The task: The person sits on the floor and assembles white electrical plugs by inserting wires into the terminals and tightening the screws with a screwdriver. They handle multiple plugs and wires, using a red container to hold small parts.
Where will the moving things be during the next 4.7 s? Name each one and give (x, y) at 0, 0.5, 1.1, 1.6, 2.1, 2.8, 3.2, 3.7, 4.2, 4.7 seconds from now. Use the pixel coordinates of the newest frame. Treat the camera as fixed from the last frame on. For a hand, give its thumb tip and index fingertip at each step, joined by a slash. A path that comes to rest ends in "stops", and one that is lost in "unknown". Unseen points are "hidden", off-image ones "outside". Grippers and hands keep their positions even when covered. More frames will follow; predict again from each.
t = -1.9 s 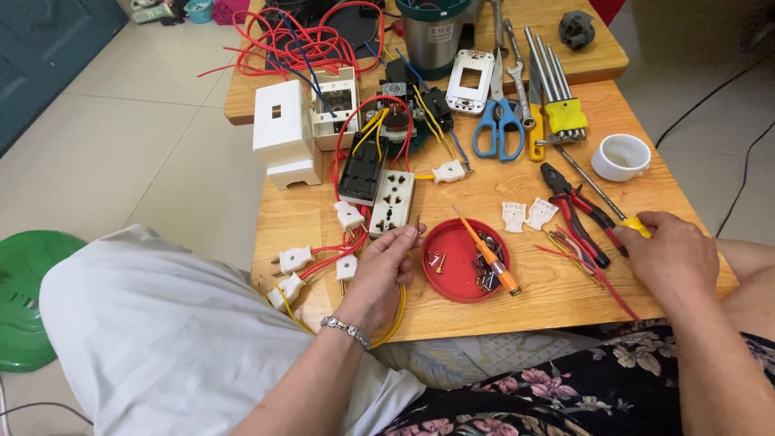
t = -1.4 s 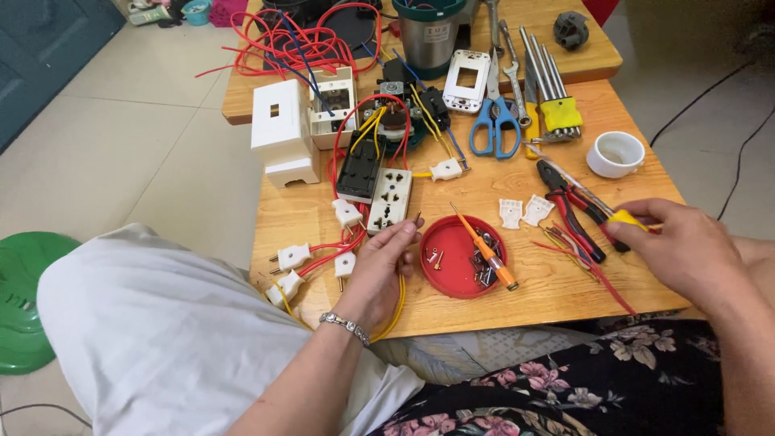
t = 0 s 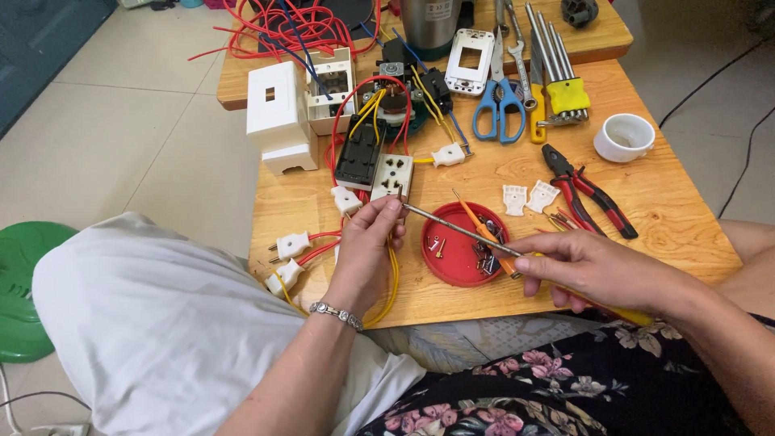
large screwdriver with yellow and red handle: (559, 281) (554, 274) (544, 245) (547, 242) (542, 244) (533, 239) (534, 238) (539, 241) (619, 190) (614, 187)
small brass plug pin: (400, 194) (398, 196) (394, 196) (400, 199) (404, 201) (400, 202) (403, 201) (404, 200) (418, 204) (417, 206)
left hand: (394, 205)/(402, 200) (392, 207)/(401, 202) (387, 204)/(395, 202) (393, 208)/(403, 206) (395, 210)/(405, 207) (394, 211)/(404, 208) (394, 211)/(404, 208) (397, 210)/(407, 207) (412, 215)/(421, 212) (411, 218)/(420, 215)
right hand: (521, 267)/(501, 262) (521, 256)/(502, 255) (508, 247)/(507, 247) (516, 249)/(503, 252) (514, 245)/(508, 254) (507, 240)/(504, 244) (507, 238)/(507, 243) (510, 244)/(508, 242) (609, 182)/(617, 182) (604, 181)/(610, 182)

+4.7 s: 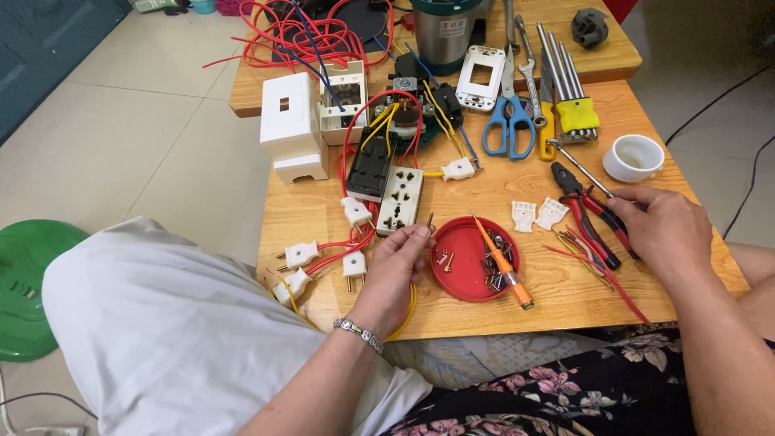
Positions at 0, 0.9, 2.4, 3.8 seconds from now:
large screwdriver with yellow and red handle: (627, 208) (655, 231) stops
small orange tester screwdriver: (500, 260) (494, 262) (483, 264) (483, 264)
right hand: (616, 202)/(622, 203) (486, 264)/(483, 260) (480, 266)/(475, 272) (486, 277)/(478, 259)

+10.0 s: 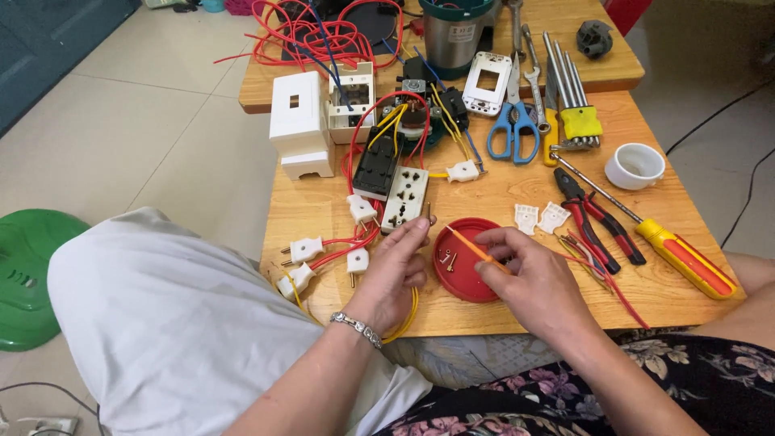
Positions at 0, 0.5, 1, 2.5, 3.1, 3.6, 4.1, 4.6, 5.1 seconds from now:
small brass plug pin: (429, 213) (429, 215) (435, 219) (444, 227) stops
left hand: (425, 221)/(431, 219) (426, 221)/(433, 220) (429, 226)/(437, 226) (438, 235)/(445, 234) stops
right hand: (481, 275)/(476, 246) (486, 269)/(476, 252) (492, 273)/(483, 258) (489, 278)/(490, 260) (485, 280)/(496, 263) (484, 281)/(495, 267) (484, 281)/(494, 265) (490, 276)/(495, 263) (490, 270)/(490, 271)

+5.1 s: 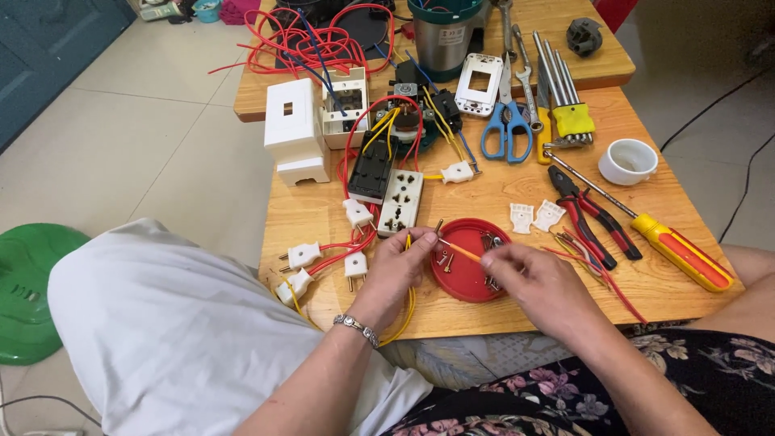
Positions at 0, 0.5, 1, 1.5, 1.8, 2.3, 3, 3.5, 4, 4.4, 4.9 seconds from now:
small orange tester screwdriver: (487, 263) (488, 264) (488, 263) (488, 264) (485, 263) (481, 265) (485, 275) (488, 268) (486, 242) stops
small brass plug pin: (438, 226) (438, 227) (438, 227) (438, 229) (436, 228) (434, 228) (432, 225) (430, 219) (449, 233) stops
left hand: (431, 235)/(436, 234) (431, 234)/(436, 233) (433, 235)/(436, 231) (430, 237)/(435, 235) (428, 237)/(433, 234) (429, 233)/(434, 231) (429, 230)/(431, 228) (425, 226)/(431, 222) (449, 240)/(450, 230) stops
right hand: (487, 269)/(487, 270) (493, 262)/(487, 276) (494, 263)/(481, 270) (483, 274)/(474, 263) (487, 261)/(477, 266) (474, 270)/(467, 266) (479, 254)/(477, 266) (469, 254)/(466, 255) (453, 245)/(454, 247) stops

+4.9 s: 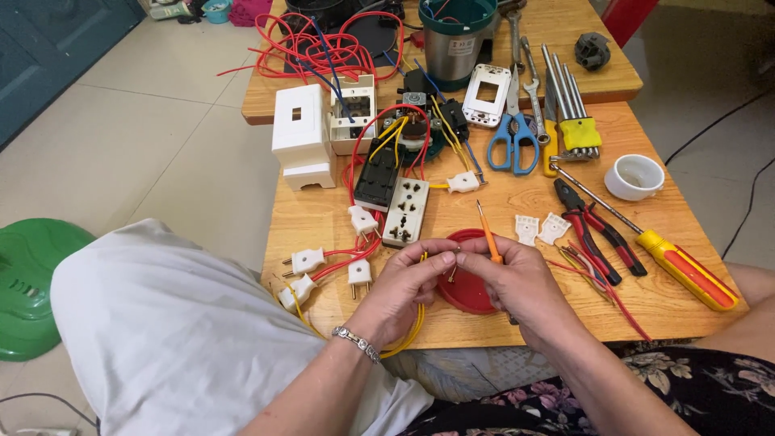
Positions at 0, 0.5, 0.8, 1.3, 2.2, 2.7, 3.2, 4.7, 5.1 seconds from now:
small orange tester screwdriver: (494, 252) (489, 258) (485, 259) (487, 262) (484, 260) (480, 258) (483, 257) (484, 248) (475, 240)
yellow electrical wire: (420, 312) (418, 310) (415, 311) (417, 310) (416, 310) (418, 309) (417, 309) (421, 293) (424, 294)
left hand: (457, 256)/(458, 244) (454, 255)/(454, 243) (453, 255)/(455, 245) (452, 254)/(452, 245) (453, 248)/(454, 244) (451, 245)/(451, 243) (450, 244)/(451, 243) (424, 244)/(429, 227) (431, 244)/(430, 231)
right hand: (458, 262)/(459, 259) (454, 268)/(457, 267) (456, 272)/(458, 274) (457, 272)/(460, 272) (454, 272)/(457, 266) (453, 270)/(456, 265) (449, 267)/(451, 261) (465, 255)/(466, 259) (448, 245)/(446, 241)

